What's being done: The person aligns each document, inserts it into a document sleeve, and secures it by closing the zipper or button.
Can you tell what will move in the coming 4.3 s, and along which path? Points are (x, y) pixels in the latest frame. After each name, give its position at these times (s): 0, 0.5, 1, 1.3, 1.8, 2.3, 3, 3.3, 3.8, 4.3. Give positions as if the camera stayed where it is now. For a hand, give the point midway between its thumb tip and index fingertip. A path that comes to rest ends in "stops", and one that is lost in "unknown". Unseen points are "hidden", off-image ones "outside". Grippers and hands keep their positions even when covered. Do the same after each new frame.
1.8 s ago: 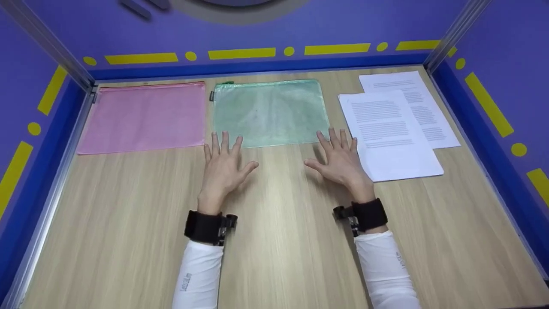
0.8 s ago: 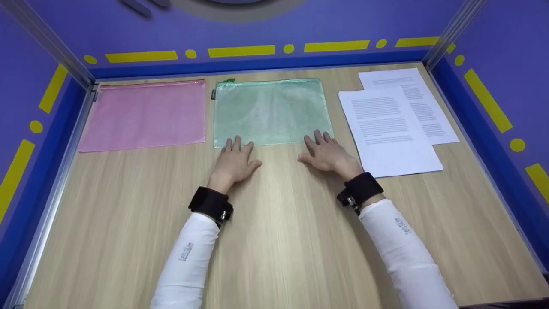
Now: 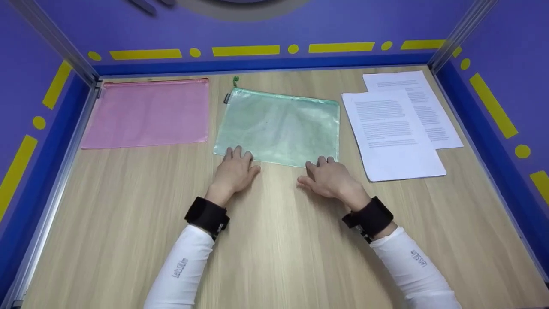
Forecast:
green mesh zipper document sleeve: (280, 128) (280, 131) (279, 134) (280, 137) (276, 140) (281, 149) (282, 154) (282, 154) (283, 156) (284, 162)
left hand: (258, 166) (269, 157) (273, 159) (268, 160) (276, 164) (275, 172) (274, 177) (274, 177) (278, 180) (266, 174)
right hand: (305, 173) (315, 148) (307, 160) (302, 169) (316, 145) (321, 142) (332, 145) (338, 144) (336, 153) (335, 150)

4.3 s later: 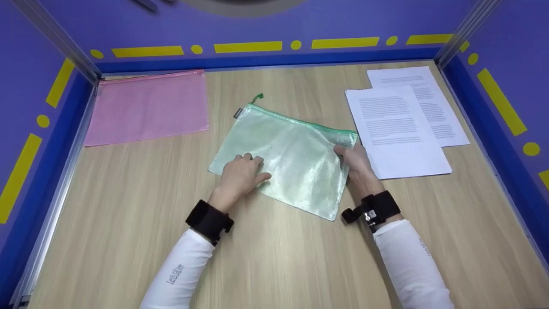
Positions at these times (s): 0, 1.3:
green mesh zipper document sleeve: (287, 160) (284, 179)
left hand: (269, 172) (236, 151)

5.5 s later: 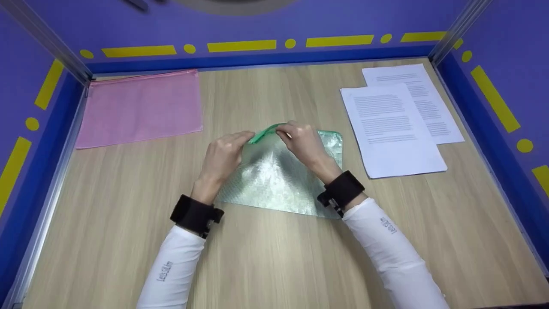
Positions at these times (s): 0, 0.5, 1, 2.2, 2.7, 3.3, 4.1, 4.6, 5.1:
left hand: (252, 141) (252, 140) (251, 141) (237, 136) (230, 135) (228, 135) (226, 135) (230, 135) (231, 133)
right hand: (279, 135) (291, 129) (301, 125) (327, 124) (341, 122) (355, 122) (358, 121) (322, 123) (306, 129)

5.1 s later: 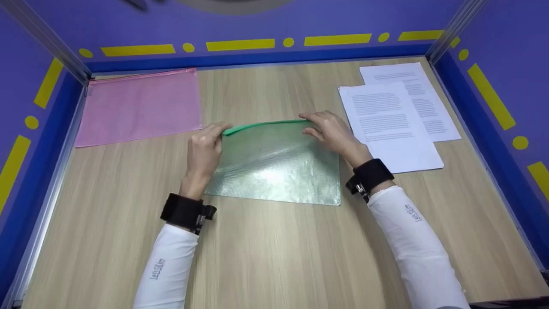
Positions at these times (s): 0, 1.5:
green mesh zipper document sleeve: (275, 162) (271, 124)
right hand: (304, 127) (327, 122)

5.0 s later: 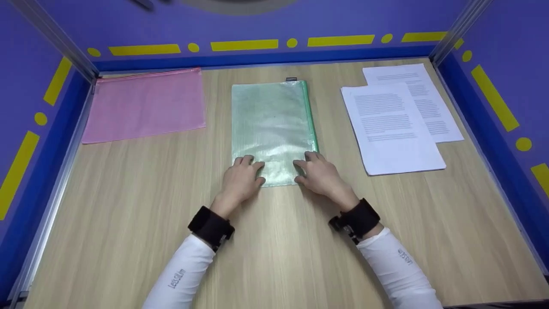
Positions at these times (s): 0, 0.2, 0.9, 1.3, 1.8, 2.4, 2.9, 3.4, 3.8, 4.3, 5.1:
green mesh zipper document sleeve: (274, 132) (268, 129) (260, 127) stops
stack of printed white paper: (391, 126) (391, 126) (391, 126) (391, 126) (391, 126) (376, 127) (356, 127) (352, 129) (349, 129) stops
left hand: (267, 174) (263, 171) (257, 168) (257, 167) (257, 167) (257, 167) (257, 167) (257, 167) (256, 168) (272, 165) (326, 176)
right hand: (298, 174) (292, 173) (296, 166) (343, 149) (363, 147) (344, 149) (323, 152) (337, 146) (349, 146) stops

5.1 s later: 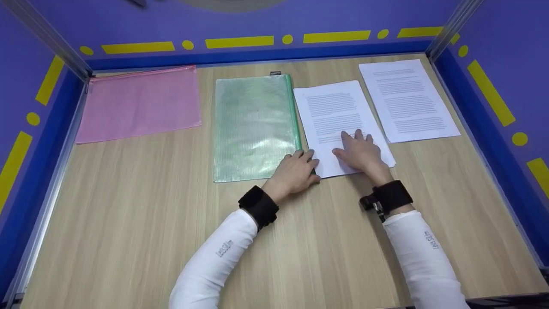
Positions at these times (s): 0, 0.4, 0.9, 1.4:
right hand: (341, 144) (353, 136) (372, 119) (381, 114)

